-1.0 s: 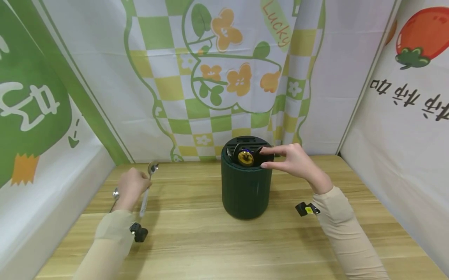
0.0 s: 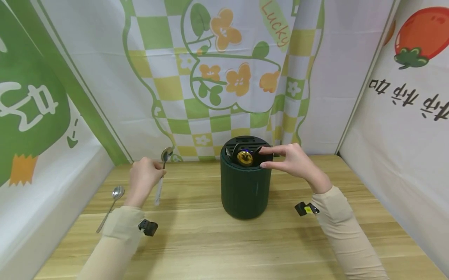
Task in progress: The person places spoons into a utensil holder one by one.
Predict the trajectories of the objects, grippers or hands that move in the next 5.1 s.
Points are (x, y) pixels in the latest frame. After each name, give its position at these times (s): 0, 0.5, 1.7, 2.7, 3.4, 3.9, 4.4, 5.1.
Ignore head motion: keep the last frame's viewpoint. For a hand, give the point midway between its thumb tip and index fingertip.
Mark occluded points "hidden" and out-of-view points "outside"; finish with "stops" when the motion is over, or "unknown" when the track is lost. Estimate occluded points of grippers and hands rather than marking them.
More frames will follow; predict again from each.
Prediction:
steel spoon with wide handle: (162, 176) (170, 168) (192, 152) (209, 138) (219, 130) (229, 130) (232, 132) (233, 140)
left hand: (161, 172) (169, 164) (190, 148) (205, 136) (216, 127) (224, 125) (228, 129) (229, 139)

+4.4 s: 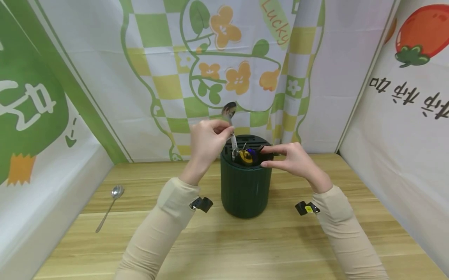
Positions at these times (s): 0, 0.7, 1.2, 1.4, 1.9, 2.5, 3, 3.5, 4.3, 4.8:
left hand: (228, 128) (228, 138) (212, 141) (199, 143) (176, 151) (155, 162) (138, 173) (123, 183) (114, 195) (106, 203)

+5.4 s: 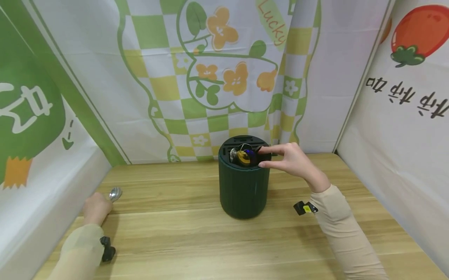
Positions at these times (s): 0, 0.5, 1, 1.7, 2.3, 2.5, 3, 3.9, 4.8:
steel spoon with thin handle: (109, 202) (109, 203) (110, 202) (111, 202) (112, 201) (114, 198) (121, 188) (140, 169) (159, 157)
left hand: (103, 204) (103, 204) (104, 205) (103, 205) (106, 202) (107, 199) (114, 192) (136, 171) (156, 157)

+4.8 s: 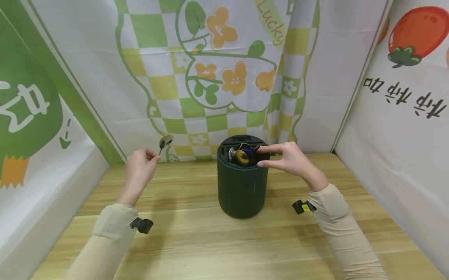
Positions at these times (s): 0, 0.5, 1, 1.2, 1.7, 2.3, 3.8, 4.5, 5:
steel spoon with thin handle: (158, 156) (171, 150) (186, 142) (191, 140) (201, 133) (213, 126) (227, 133) (226, 139) (225, 143)
left hand: (155, 157) (168, 151) (182, 143) (187, 141) (197, 133) (208, 127) (223, 133) (220, 140) (220, 145)

